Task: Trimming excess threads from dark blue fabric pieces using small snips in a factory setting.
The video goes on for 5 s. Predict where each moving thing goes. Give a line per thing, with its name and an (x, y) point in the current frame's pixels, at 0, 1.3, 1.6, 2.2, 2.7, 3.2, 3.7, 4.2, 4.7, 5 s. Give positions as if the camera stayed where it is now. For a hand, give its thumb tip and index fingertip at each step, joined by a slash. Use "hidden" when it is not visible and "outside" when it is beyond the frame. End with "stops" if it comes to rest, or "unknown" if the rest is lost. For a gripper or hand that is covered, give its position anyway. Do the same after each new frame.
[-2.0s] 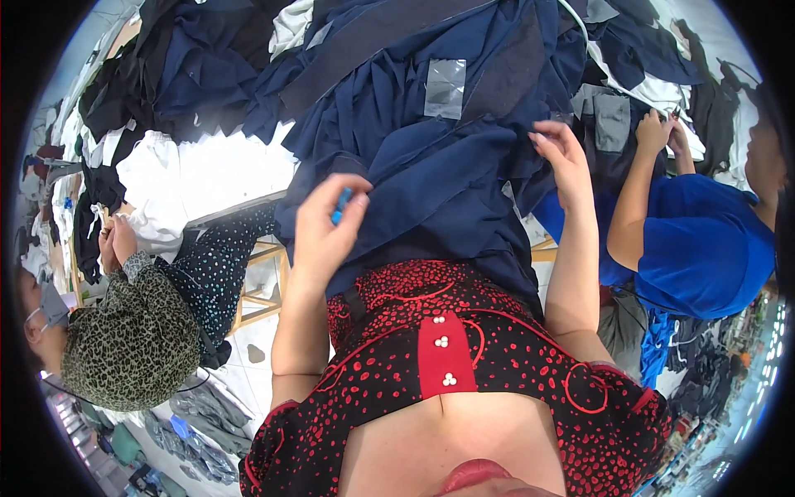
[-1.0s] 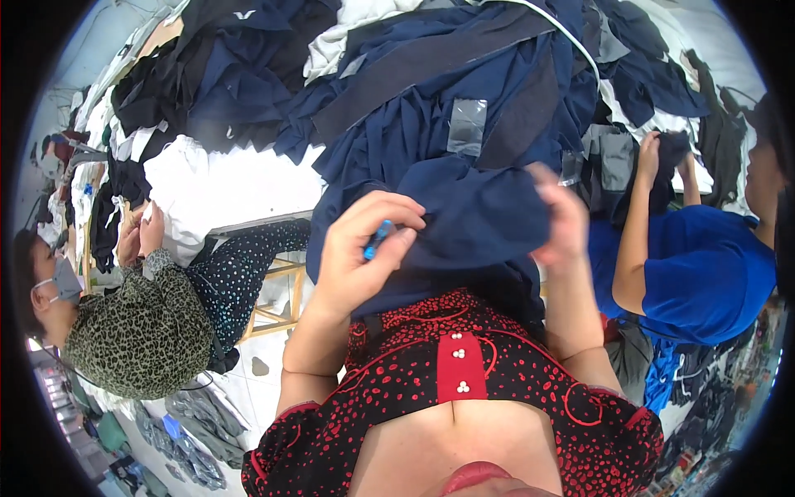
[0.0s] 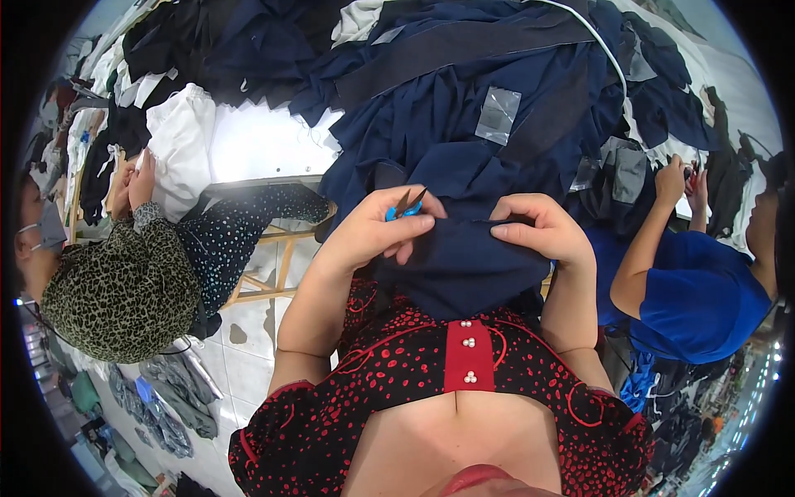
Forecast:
blue-handled thread snips: (404, 209) (396, 189) (382, 172) (430, 216) (415, 181) (401, 170) (430, 205) (457, 289) (444, 280) (380, 192)
dark blue fabric piece: (462, 242) (452, 230) (452, 222) (466, 230) (469, 220) (459, 221) (461, 225) (480, 207) (480, 204) (460, 216)
left hand: (433, 223)/(436, 215) (424, 196)/(428, 191) (395, 188)/(391, 155) (438, 235)/(441, 191) (441, 200)/(454, 164) (426, 186)/(420, 144) (450, 230)/(459, 215) (467, 268)/(477, 248) (458, 264)/(467, 240) (413, 198)/(409, 184)
right hand: (495, 237)/(495, 235) (470, 225)/(466, 222) (479, 206)/(472, 202) (485, 217)/(478, 205) (492, 209)/(484, 205) (486, 211)/(480, 209) (493, 243)/(492, 229) (531, 204)/(543, 196) (533, 201)/(547, 197) (490, 221)/(489, 214)

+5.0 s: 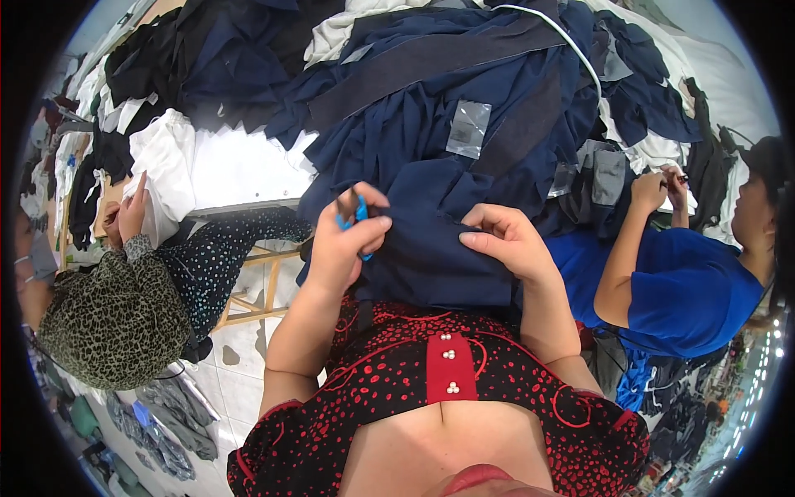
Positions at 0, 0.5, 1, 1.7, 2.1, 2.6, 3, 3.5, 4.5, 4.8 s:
blue-handled thread snips: (353, 219) (414, 244) (427, 241) (432, 236) (433, 226) (426, 237) stops
dark blue fabric piece: (432, 239) (450, 255) (457, 262) (458, 261) (452, 256) (457, 258) stops
left hand: (385, 222)/(381, 208) (422, 261)/(426, 219) (436, 256)/(435, 220) (441, 251)/(438, 221) (434, 243)/(438, 223) (438, 254)/(435, 219) (435, 254)/(432, 221) (440, 254)/(438, 223) (442, 260)/(437, 222) (439, 251)/(432, 222)
right hand: (465, 240)/(463, 232) (464, 222)/(454, 220) (463, 230)/(456, 218) (459, 227)/(456, 219) (454, 234)/(446, 231) (460, 225)/(458, 222) (460, 228)/(459, 221) (462, 222)/(467, 215) (461, 228)/(461, 222) (460, 228)/(460, 222)

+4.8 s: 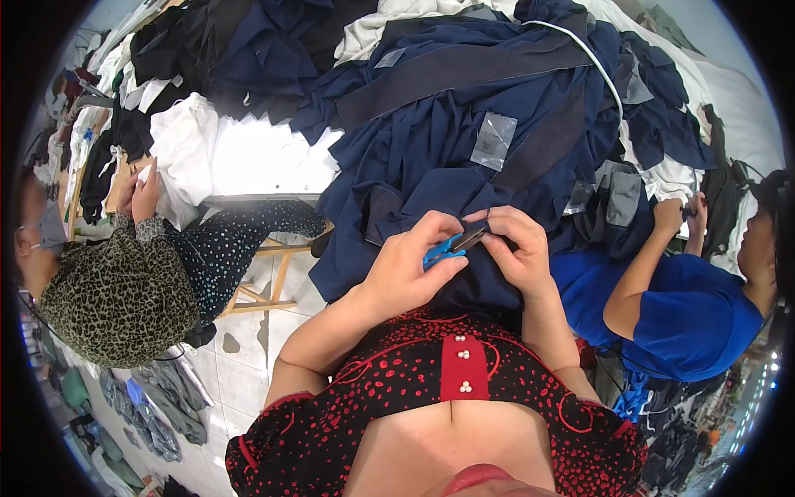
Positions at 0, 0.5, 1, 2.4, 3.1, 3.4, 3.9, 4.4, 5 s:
blue-handled thread snips: (448, 248) (449, 247) (449, 252) (450, 247) (429, 232) (450, 245) (417, 244) (424, 232) (460, 221)
dark blue fabric piece: (477, 268) (475, 268) (479, 272) (477, 271) (444, 278) (456, 294) (457, 280) (445, 276) (474, 265)
left hand: (460, 259)/(455, 230) (460, 257)/(457, 237) (464, 267)/(454, 235) (463, 258)/(456, 235) (451, 246)/(452, 218) (467, 272)/(476, 250) (445, 254)/(452, 227) (450, 252)/(462, 230) (466, 239)/(466, 225)
right hand: (481, 238)/(482, 232) (481, 239)/(481, 233) (484, 240)/(483, 234) (483, 241)/(481, 233) (469, 260)/(469, 251) (484, 277)/(490, 265) (471, 266)/(467, 263) (466, 256)/(465, 257) (491, 234)/(492, 228)

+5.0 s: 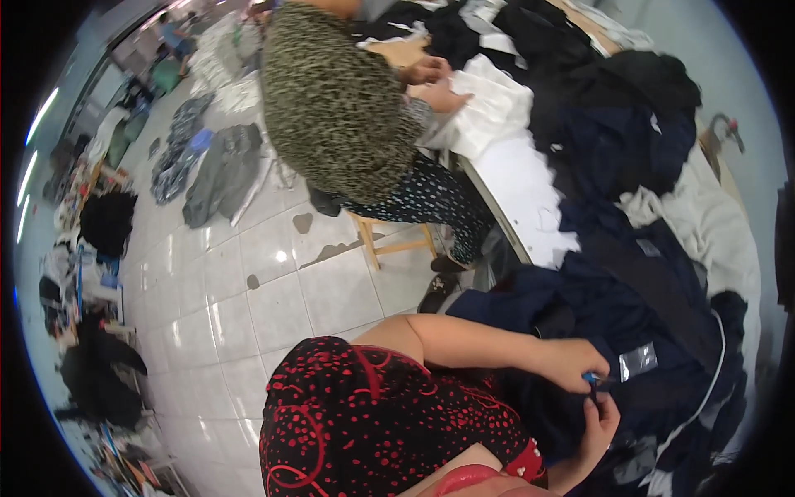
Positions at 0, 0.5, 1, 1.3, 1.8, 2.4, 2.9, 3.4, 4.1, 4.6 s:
blue-handled thread snips: (593, 379) (582, 370) (565, 408) (595, 349) (573, 386) (572, 364) (571, 368) (578, 357) (578, 343) (571, 354)
dark blue fabric piece: (562, 408) (577, 397) (591, 378) (588, 399) (574, 417) (577, 398) (582, 401) (578, 392) (577, 387) (571, 389)
left hand: (584, 391)/(591, 384) (584, 380)/(591, 375) (569, 414)/(588, 412) (599, 368)/(603, 370) (574, 406)/(576, 403) (572, 382)/(575, 375) (573, 386)/(575, 382) (582, 376)/(583, 370) (584, 363)/(581, 358) (578, 373)/(578, 367)
right hand: (585, 403)/(589, 400) (597, 398)/(602, 387) (608, 387)/(613, 372) (607, 412)/(593, 402) (591, 416)/(580, 409) (584, 405)/(590, 394) (595, 419)/(591, 410) (570, 409)/(578, 405) (575, 409)/(579, 396) (581, 403)/(581, 392)

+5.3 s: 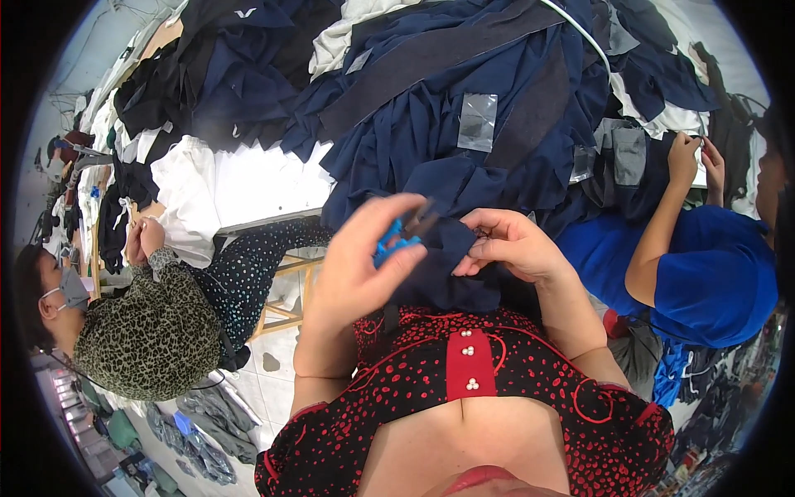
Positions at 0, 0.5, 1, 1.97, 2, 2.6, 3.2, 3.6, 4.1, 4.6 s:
blue-handled thread snips: (400, 236) (430, 254) stops
dark blue fabric piece: (447, 248) (457, 265) (459, 268) stops
left hand: (419, 253)/(417, 204) (438, 272)/(434, 234) (443, 270)/(439, 234) (441, 271)/(437, 239) stops

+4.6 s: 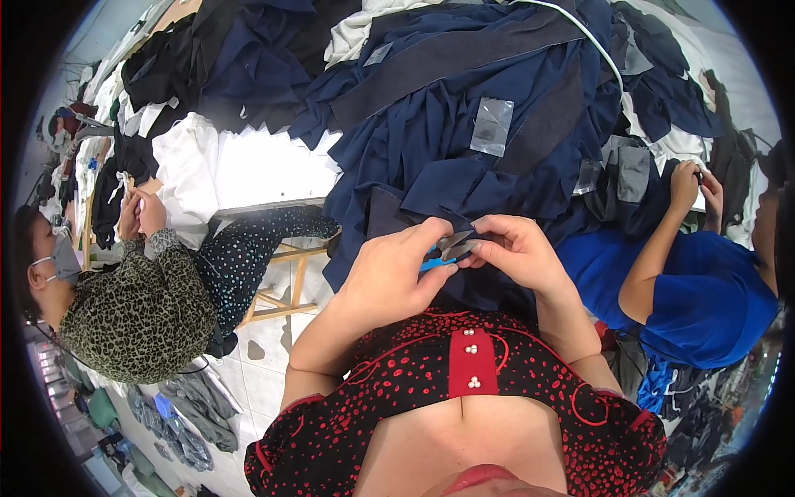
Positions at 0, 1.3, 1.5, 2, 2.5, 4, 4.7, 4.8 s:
blue-handled thread snips: (441, 252) (406, 255) (418, 251) (421, 253) (416, 250) (390, 213) (433, 251) (434, 250)
dark blue fabric piece: (467, 271) (449, 239) (457, 239) (459, 234) (456, 238) (441, 240) (463, 261) (464, 260)
left hand: (449, 268)/(446, 238) (431, 252)/(424, 238) (441, 248)/(432, 233) (446, 251)/(441, 235) (441, 245)/(434, 239) (403, 227)/(396, 193) (442, 268)/(436, 233) (442, 268)/(436, 232)
right hand: (473, 246)/(462, 238) (510, 205)/(477, 180) (479, 223)/(470, 195) (473, 228)/(464, 202) (467, 231)/(458, 210) (469, 242)/(467, 240) stops

